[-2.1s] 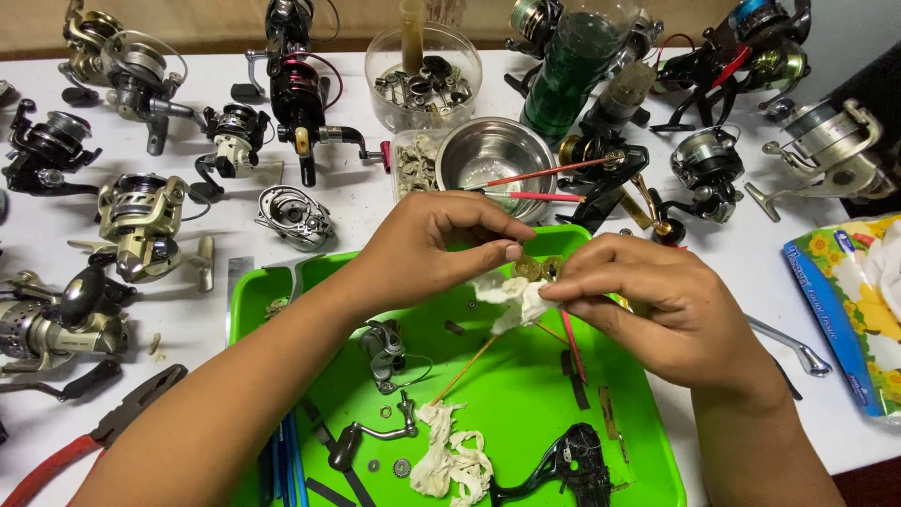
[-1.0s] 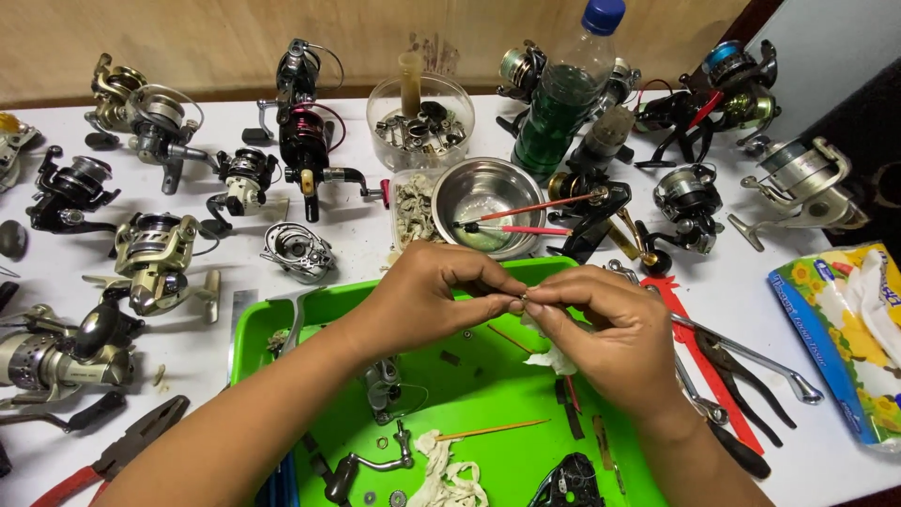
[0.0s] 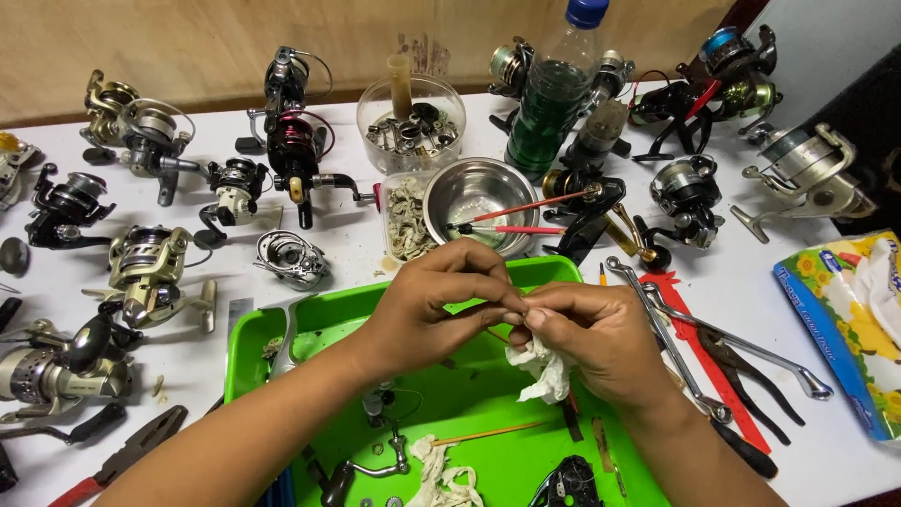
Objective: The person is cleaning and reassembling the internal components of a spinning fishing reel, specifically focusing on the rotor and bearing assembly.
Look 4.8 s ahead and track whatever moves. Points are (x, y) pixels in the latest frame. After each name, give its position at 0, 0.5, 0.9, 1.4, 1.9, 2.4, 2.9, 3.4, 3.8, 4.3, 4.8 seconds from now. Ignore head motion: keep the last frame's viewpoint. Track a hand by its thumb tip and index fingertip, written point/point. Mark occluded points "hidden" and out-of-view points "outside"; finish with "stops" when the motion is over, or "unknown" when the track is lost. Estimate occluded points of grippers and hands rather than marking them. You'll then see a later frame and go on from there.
left hand: (518, 311)/(520, 307) (520, 311)/(524, 302) (523, 310)/(525, 300) (525, 306)/(529, 289) (511, 302)/(523, 295) (521, 298)/(527, 293) (523, 297)/(524, 302) (523, 305)/(528, 304) (523, 305)/(533, 301) (530, 306)/(540, 296) (518, 299)/(529, 300)
right hand: (525, 320)/(509, 314) (529, 323)/(517, 316) (534, 322)/(522, 315) (541, 308)/(530, 303) (527, 316)/(519, 306) (530, 310)/(524, 302) (525, 313)/(519, 307) (534, 312)/(526, 306) (531, 311)/(524, 305) (536, 311)/(528, 306) (531, 302)/(525, 292)

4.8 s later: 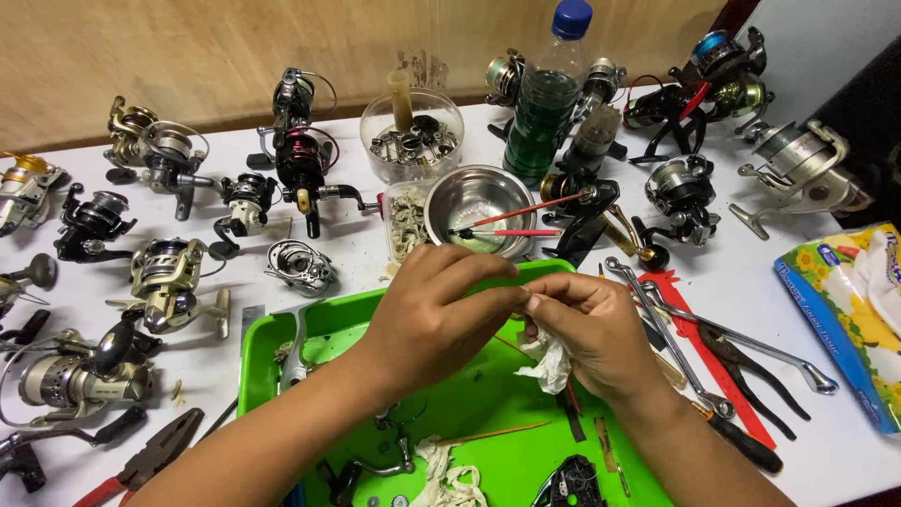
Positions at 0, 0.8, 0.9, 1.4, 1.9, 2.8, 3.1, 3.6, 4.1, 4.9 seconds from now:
left hand: (511, 296)/(521, 296) (523, 310)/(524, 300) (524, 310)/(523, 298) (513, 289)/(505, 288) (522, 311)/(521, 298) (516, 295)/(527, 282) (518, 291)/(518, 298) (520, 306)/(522, 300) (523, 306)/(527, 299) (520, 296)/(524, 286)
right hand: (527, 300)/(522, 291) (530, 316)/(516, 312) (529, 315)/(518, 311) (520, 310)/(512, 303) (532, 316)/(522, 313) (526, 309)/(517, 305) (523, 308)/(517, 308) (528, 313)/(519, 310) (526, 312)/(518, 310) (534, 297)/(527, 297)

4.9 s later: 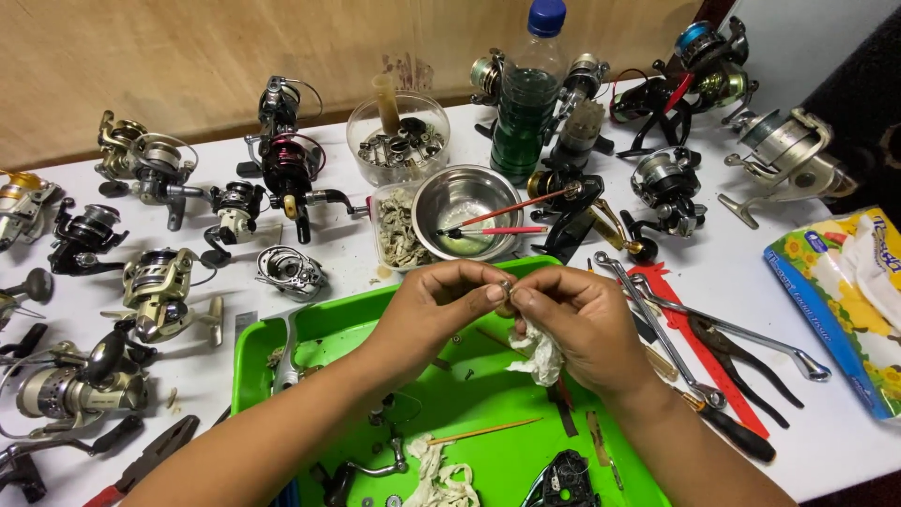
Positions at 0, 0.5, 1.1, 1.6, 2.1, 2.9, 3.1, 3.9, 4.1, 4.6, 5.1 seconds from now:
crumpled white tissue: (538, 353) (535, 346) hidden hidden (558, 336) (529, 360) (527, 354) (523, 345) (522, 342) (524, 361) (529, 348)
left hand: (503, 292)/(508, 282) (500, 294)/(504, 288) (500, 297)/(503, 282) (499, 292)/(504, 279) (500, 292)/(503, 277) (492, 291)/(516, 290) (492, 293)/(505, 291) (498, 293)/(505, 286) (498, 294)/(500, 281) (489, 290)/(499, 294) (488, 280)/(503, 269)
right hand: (517, 292)/(511, 293) (514, 299)/(516, 293) (508, 299)/(506, 292) (517, 290)/(512, 289) (517, 295)/(512, 294) (507, 301)/(507, 293) (503, 305)/(506, 295) (506, 293)/(502, 288) (509, 293)/(504, 289) (509, 301)/(502, 295) (521, 288)/(519, 279)

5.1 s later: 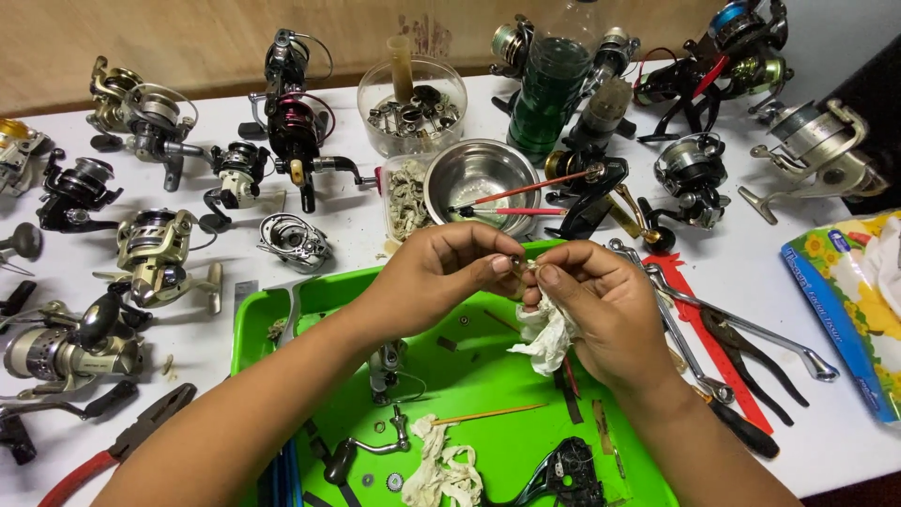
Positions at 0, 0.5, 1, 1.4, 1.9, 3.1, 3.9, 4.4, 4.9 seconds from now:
crumpled white tissue: (545, 335) (541, 331) (543, 336) (545, 336) hidden hidden (530, 332) (534, 318) (530, 358)
small metal bearing: (518, 263) (528, 269) (521, 280) (521, 277) (520, 277) (516, 287) (512, 291) stops
left hand: (507, 262)/(522, 251) (506, 271)/(520, 252) (514, 293)/(520, 265) (509, 274)/(521, 259) (518, 290)/(521, 269) (510, 300)/(517, 253) (506, 300)/(509, 288) (504, 296)/(509, 289) (503, 304)/(520, 303)
right hand: (541, 273)/(538, 263) (531, 279)/(527, 265) (532, 283)/(526, 280) (531, 281)/(530, 273) (536, 282)/(526, 274) (524, 288)/(516, 281) (521, 286)/(513, 284) (517, 289)/(520, 266) (510, 305)/(499, 285)

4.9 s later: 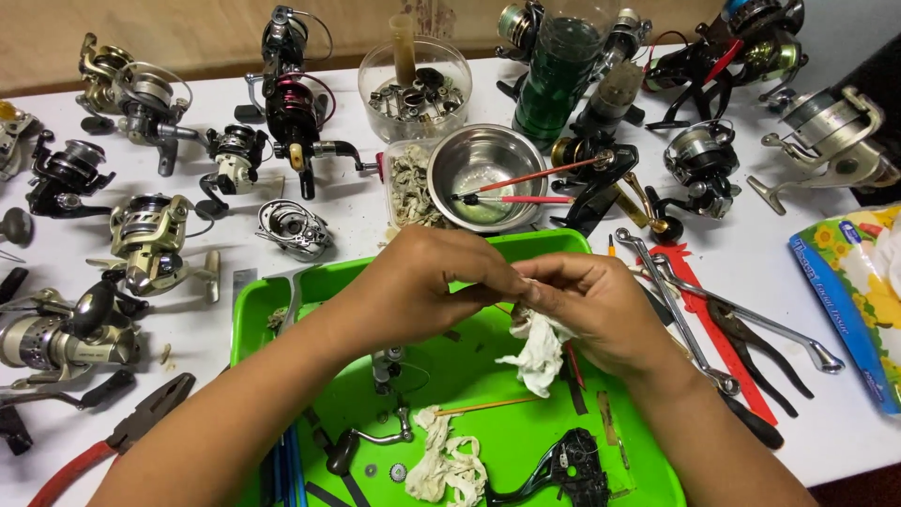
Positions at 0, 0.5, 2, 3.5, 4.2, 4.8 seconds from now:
crumpled white tissue: (538, 349) (537, 317) (542, 326) (523, 397) stops
small metal bearing: (520, 285) (521, 288) (524, 272) hidden hidden (479, 293)
left hand: (512, 295)/(531, 293) (513, 293)/(516, 284) (513, 278)/(523, 260) (468, 258)/(476, 248) (353, 283)/(316, 313) (344, 319)/(369, 288)
right hand: (518, 296)/(506, 275) (521, 293)/(528, 284) (530, 272)/(529, 267) (507, 289)/(504, 283) (493, 298)/(482, 291) (491, 302)/(472, 278)

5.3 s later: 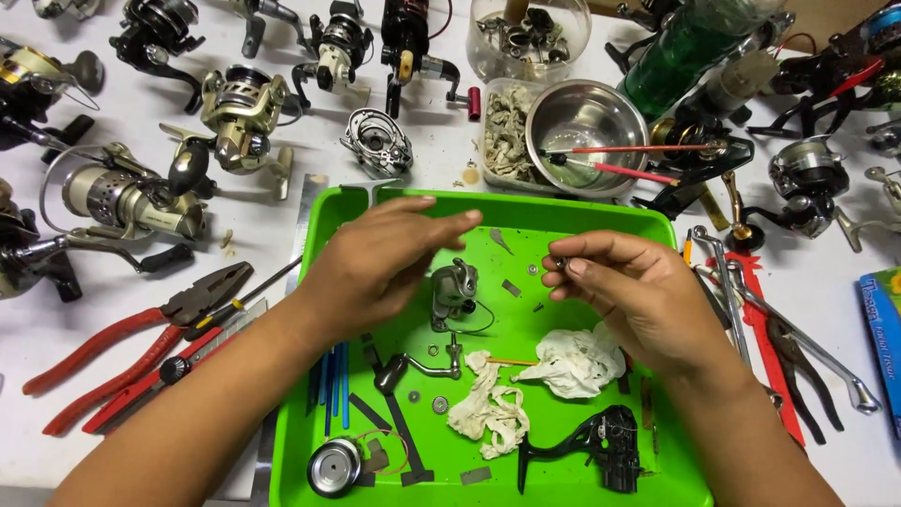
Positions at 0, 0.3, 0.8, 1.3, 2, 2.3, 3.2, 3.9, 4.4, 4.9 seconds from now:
small metal bearing: (560, 263) (565, 258) hidden hidden hidden (586, 270) hidden hidden hidden hidden
silver reel rotor: (453, 290) (453, 290) (453, 290) (453, 290) (453, 290) (453, 290) (453, 290) (453, 290) (464, 285) (592, 229)
thin red paintbrush: (629, 333) (629, 333) (629, 333) (629, 333) (629, 333) (629, 333) (629, 333) (629, 333) (629, 333) (752, 243)
left hand: (438, 251)/(469, 219) (430, 244)/(452, 204) (404, 235)/(430, 179) (432, 246)/(469, 211) (418, 242)/(456, 203) (446, 258)/(469, 229) (418, 218)/(417, 242) (443, 293)/(411, 263) (448, 303)/(438, 269) (559, 240)/(567, 214)
right hand: (573, 270)/(554, 250) (576, 260)/(556, 248) (550, 282)/(547, 271) (555, 284)/(554, 269) (597, 259)/(591, 240) (594, 284)/(581, 245) (532, 284)/(513, 266) (657, 317)/(621, 303) (652, 302)/(638, 304) (707, 245)/(717, 236)

